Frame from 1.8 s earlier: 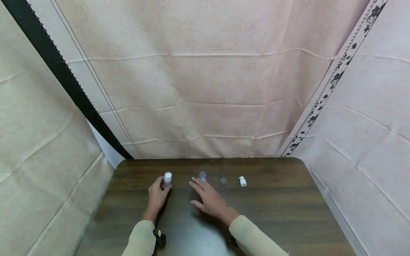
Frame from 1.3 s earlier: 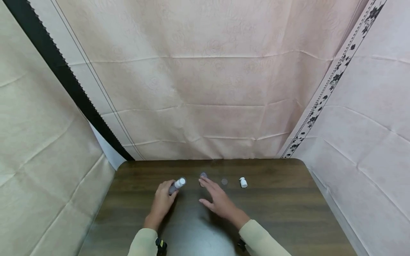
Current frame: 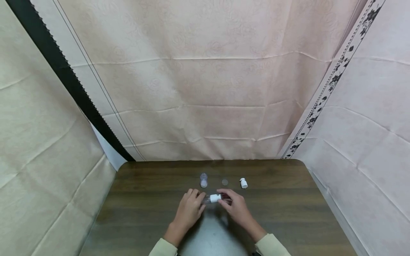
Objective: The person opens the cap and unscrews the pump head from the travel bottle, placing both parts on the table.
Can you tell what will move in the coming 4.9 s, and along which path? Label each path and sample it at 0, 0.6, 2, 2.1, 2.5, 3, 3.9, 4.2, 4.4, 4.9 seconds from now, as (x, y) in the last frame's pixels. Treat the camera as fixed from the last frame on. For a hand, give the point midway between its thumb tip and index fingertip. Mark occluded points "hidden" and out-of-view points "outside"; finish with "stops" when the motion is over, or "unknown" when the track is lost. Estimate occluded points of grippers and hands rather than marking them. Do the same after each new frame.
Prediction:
clear plastic travel bottle: (204, 201) (211, 202) (213, 204) (213, 203) (213, 205) (206, 203) (202, 201) (202, 200) stops
white pump head: (215, 198) (222, 200) (224, 202) (224, 202) (224, 204) (216, 200) (213, 198) (213, 196) stops
clear plastic cap: (220, 197) (227, 199) (229, 201) (229, 201) (229, 203) (229, 198) (231, 194) (231, 193) (230, 193) (226, 195)
left hand: (204, 200) (210, 201) (213, 204) (213, 204) (213, 205) (206, 203) (203, 202) (202, 201) stops
right hand: (216, 197) (222, 198) (223, 201) (224, 201) (223, 203) (231, 197) (230, 195) (228, 194) (226, 194) (223, 194)

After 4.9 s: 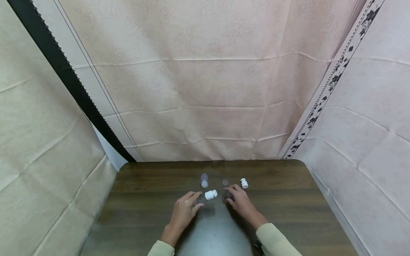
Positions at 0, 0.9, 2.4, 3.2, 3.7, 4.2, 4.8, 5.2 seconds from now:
clear plastic travel bottle: (200, 199) (200, 199) (213, 203) stops
white pump head: (211, 194) (211, 194) (223, 201) (226, 201) stops
left hand: (201, 199) (202, 199) (212, 202) (215, 203) stops

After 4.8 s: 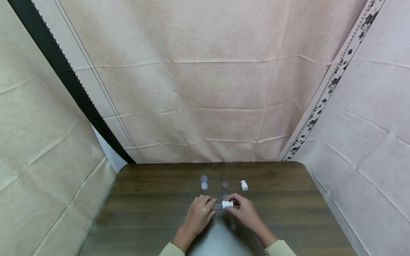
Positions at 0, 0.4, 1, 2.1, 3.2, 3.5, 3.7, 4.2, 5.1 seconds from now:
white pump head: (227, 204) (226, 205) (227, 205) (229, 203) (229, 201) (229, 201) (229, 200) (234, 196) (248, 193)
right hand: (224, 204) (224, 202) (225, 198) (222, 200) (223, 201) (223, 201) (225, 200) (230, 195) (245, 193)

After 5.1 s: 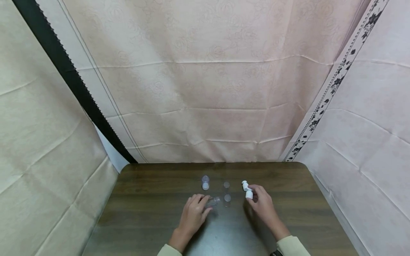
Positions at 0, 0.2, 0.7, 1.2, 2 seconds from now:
clear plastic travel bottle: (212, 203) (211, 202) (210, 202) (209, 200) (205, 197)
left hand: (210, 203) (209, 203) (208, 202) (207, 201) (205, 196)

